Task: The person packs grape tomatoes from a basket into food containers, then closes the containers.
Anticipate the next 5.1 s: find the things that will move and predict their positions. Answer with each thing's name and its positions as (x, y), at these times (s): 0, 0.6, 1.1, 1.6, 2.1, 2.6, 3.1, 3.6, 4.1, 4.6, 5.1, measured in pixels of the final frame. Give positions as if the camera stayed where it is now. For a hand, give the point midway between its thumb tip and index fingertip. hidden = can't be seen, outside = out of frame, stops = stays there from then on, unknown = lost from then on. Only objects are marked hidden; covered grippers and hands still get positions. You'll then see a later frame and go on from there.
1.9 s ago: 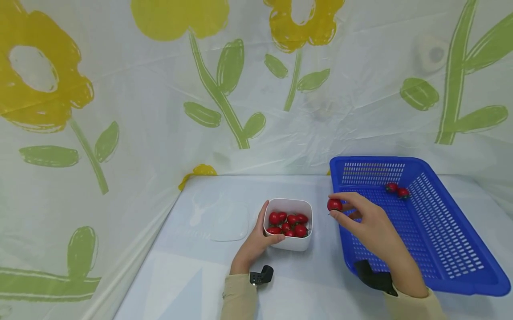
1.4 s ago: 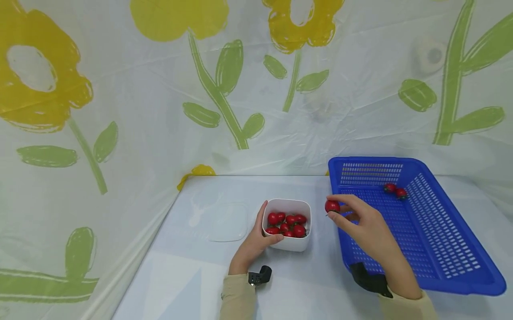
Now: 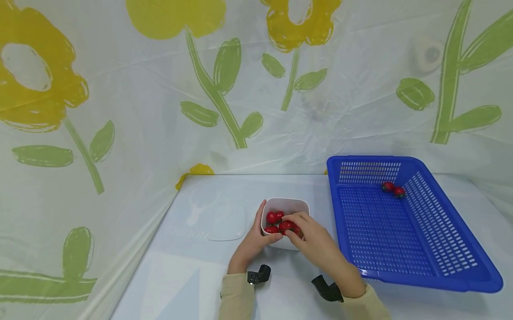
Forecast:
right hand: (283, 227) (286, 225) (287, 225) (283, 225) (289, 226) (298, 226) (313, 213) (320, 207) (333, 196) (347, 193) (378, 184)

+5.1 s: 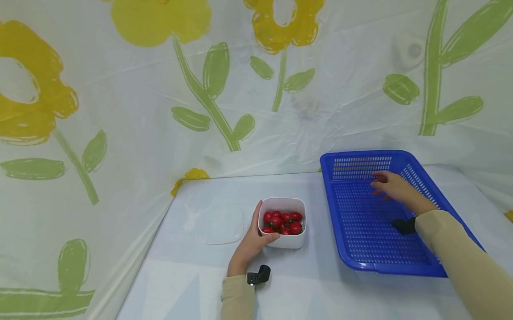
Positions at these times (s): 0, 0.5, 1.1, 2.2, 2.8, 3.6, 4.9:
red grape tomato: hidden hidden hidden (380, 184) (376, 181) (361, 195) (322, 198)
right hand: (371, 179) (386, 175) (384, 182) (380, 188) (374, 183) (356, 197) (320, 198)

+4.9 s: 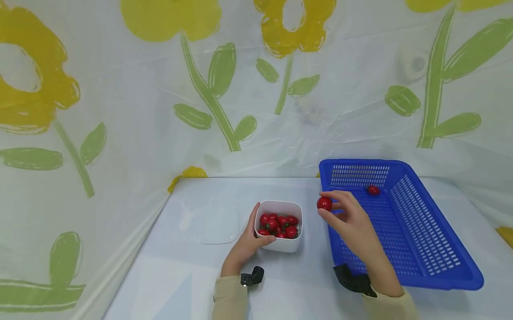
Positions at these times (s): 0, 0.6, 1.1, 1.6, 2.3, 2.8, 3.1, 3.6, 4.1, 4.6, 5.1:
red grape tomato: (325, 204) (307, 209) (291, 219) (291, 224) hidden hidden hidden hidden hidden hidden hidden
right hand: (320, 203) (303, 209) (286, 218) (286, 224) (287, 224) (279, 226) (282, 226) (293, 224) (298, 218) (312, 207) (334, 195)

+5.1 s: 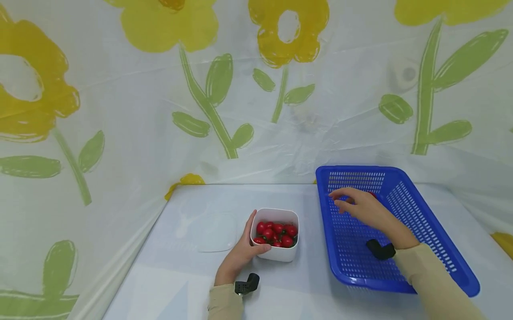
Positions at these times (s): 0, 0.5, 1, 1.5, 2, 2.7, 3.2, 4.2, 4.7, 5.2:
red grape tomato: (372, 195) (372, 195) (372, 195) (369, 197) (370, 202) (367, 199) (368, 201) (362, 206) (345, 207) (321, 210)
right hand: (331, 202) (351, 200) (370, 195) (369, 199) (365, 209) (363, 204) (365, 201) (353, 207) (339, 206) (317, 208)

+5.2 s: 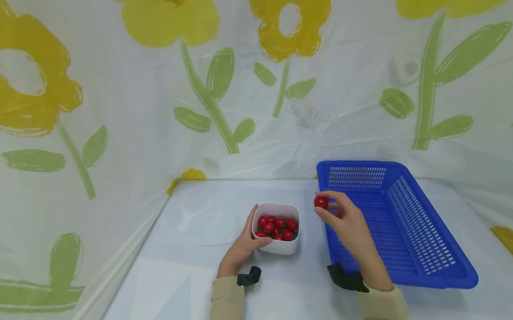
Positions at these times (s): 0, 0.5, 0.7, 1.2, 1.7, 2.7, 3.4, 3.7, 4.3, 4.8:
red grape tomato: (321, 203) (300, 206) (294, 211) (285, 218) (282, 225) hidden hidden hidden hidden hidden
translucent plastic lid: (218, 226) (218, 226) (218, 226) (218, 226) (218, 226) (218, 226) (218, 226) (218, 225) (218, 225) (218, 211)
left hand: (261, 223) (262, 223) (262, 223) (261, 222) (260, 221) (222, 216) (202, 222) (204, 226) (196, 227) (196, 215)
right hand: (317, 202) (296, 207) (288, 212) (279, 220) (275, 225) (240, 245) (231, 247) (231, 244) (229, 246) (232, 232)

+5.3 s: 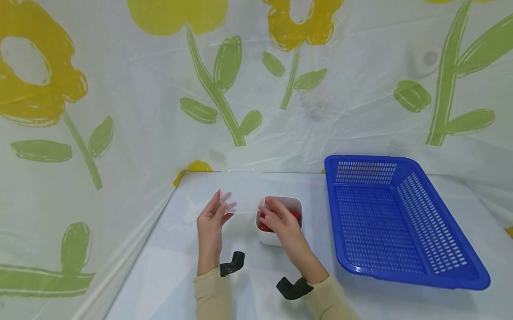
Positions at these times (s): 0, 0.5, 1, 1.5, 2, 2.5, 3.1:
translucent plastic lid: (242, 192) (264, 195) (279, 198) (283, 203) (279, 213) stops
left hand: (221, 197) (244, 199) (257, 209) (263, 216) (257, 207) (260, 207) (258, 202)
right hand: (265, 207) (284, 196) (300, 189) (298, 193) (298, 197) (294, 202) (293, 200)

